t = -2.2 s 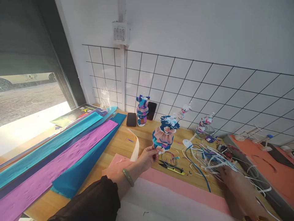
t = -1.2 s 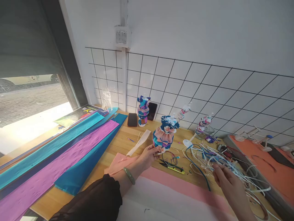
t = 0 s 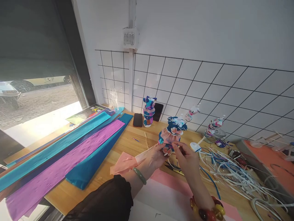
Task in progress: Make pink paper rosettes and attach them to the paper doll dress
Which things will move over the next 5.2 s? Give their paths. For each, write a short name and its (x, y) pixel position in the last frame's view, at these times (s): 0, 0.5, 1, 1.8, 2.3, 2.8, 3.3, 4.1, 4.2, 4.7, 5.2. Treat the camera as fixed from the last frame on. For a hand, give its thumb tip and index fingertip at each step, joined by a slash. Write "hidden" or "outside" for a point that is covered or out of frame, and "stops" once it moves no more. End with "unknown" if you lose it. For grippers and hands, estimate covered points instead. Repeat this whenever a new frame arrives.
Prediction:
left hand: (166, 144)/(166, 143) (157, 142)/(153, 139) (168, 147)/(168, 147) (170, 144)/(168, 147) (169, 141)/(169, 146) stops
right hand: (174, 145)/(172, 144) (175, 144)/(174, 143) (174, 144)/(173, 143) (172, 146)/(170, 144) (177, 142)/(177, 148) (174, 143)/(173, 143) (172, 145)/(169, 144) stops

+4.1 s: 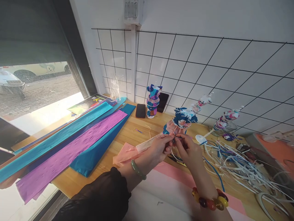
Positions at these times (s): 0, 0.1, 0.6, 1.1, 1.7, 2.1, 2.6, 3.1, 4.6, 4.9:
right hand: (176, 140)/(176, 137) (177, 140)/(176, 137) (177, 140)/(175, 138) (177, 140)/(175, 136) (177, 140)/(175, 136) (178, 140)/(178, 133) (212, 165)/(209, 170) (237, 169)/(233, 168) (241, 177)/(237, 176) (237, 176)/(234, 176)

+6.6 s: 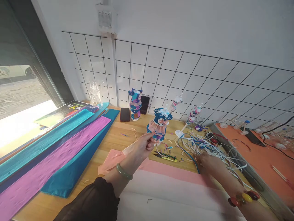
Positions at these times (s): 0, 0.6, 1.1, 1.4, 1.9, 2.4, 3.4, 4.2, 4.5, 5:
right hand: (203, 160)/(201, 161) (171, 147)/(170, 148) (159, 139)/(158, 139) (158, 138)/(158, 138) (159, 137)/(158, 134) (159, 137)/(157, 135) (158, 137)/(156, 135) (159, 137)/(156, 135) (159, 138)/(157, 134) (164, 137)/(162, 137)

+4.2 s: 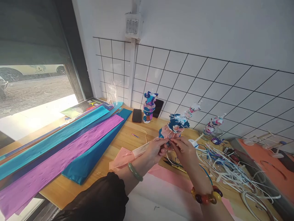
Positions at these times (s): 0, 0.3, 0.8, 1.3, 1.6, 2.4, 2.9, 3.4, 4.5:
paper doll with blue hair and pink ruffled dress: (173, 130) (173, 130) (173, 130) (173, 130) (173, 130) (173, 130) (173, 130) (171, 132) (168, 115)
small narrow blue paper strip: (169, 141) (169, 141) (170, 142) (170, 142) (170, 142) (166, 141) hidden hidden (154, 153)
left hand: (170, 139)/(167, 142) (170, 139)/(167, 142) (171, 140)/(167, 143) (171, 140)/(167, 143) (171, 140)/(167, 143) (167, 138)/(165, 143) (154, 133)/(154, 136) (153, 135)/(153, 139) (155, 135)/(156, 140)
right hand: (172, 143)/(169, 140) (172, 144)/(170, 139) (178, 143)/(175, 143) (174, 141)/(173, 143) (174, 138)/(172, 140) (187, 143)/(182, 142) (206, 125)/(201, 123) (182, 112)/(178, 112) (176, 98)/(174, 98)

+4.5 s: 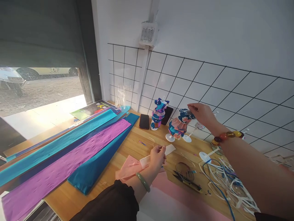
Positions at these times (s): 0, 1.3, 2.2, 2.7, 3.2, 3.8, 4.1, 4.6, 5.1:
small narrow blue paper strip: (163, 165) hidden (162, 170) (165, 175) (165, 174) (173, 170) (180, 178) stops
small pink paper square: hidden (178, 193) (178, 193) (178, 193) (178, 193) (178, 193) (195, 197) stops
left hand: (166, 145)/(165, 150) (175, 165)/(175, 167) (159, 172)/(158, 170) (163, 174)/(160, 176) (160, 174)/(161, 175) (170, 172)/(168, 173) (183, 187)/(177, 178) (182, 182)/(177, 186) (182, 182)/(175, 189)
right hand: (190, 107)/(187, 107) outside/(192, 217) (180, 208)/(173, 205) (179, 208)/(173, 202) (179, 207)/(173, 201) (183, 200)/(181, 186) (189, 202)/(183, 182) (190, 197)/(182, 193) (190, 199)/(181, 196)

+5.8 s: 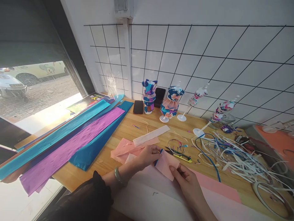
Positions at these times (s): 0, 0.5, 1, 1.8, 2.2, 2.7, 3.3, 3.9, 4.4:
small narrow blue paper strip: (159, 156) (157, 159) (162, 153) (160, 153) (160, 152) (159, 150) (155, 144) (152, 143) (151, 142)
small pink paper square: (167, 165) (166, 165) (170, 162) (168, 162) (169, 161) (164, 155) (160, 151) stops
yellow and black thread snips: (182, 156) (182, 156) (182, 156) (182, 156) (182, 156) (182, 156) (180, 159) (191, 164) (176, 171)
left hand: (163, 157)/(163, 156) (163, 151)/(157, 157) (169, 164)/(164, 162) (164, 154)/(159, 158) (163, 154)/(159, 157) (165, 159)/(161, 157) (161, 154)/(162, 148) stops
right hand: (170, 167)/(178, 178) (170, 167)/(176, 178) (173, 166)/(171, 169) (173, 165)/(176, 175) (172, 165)/(174, 175) (183, 163)/(180, 158) (192, 167)/(184, 158) (200, 160)/(187, 163) (181, 166)/(174, 174)

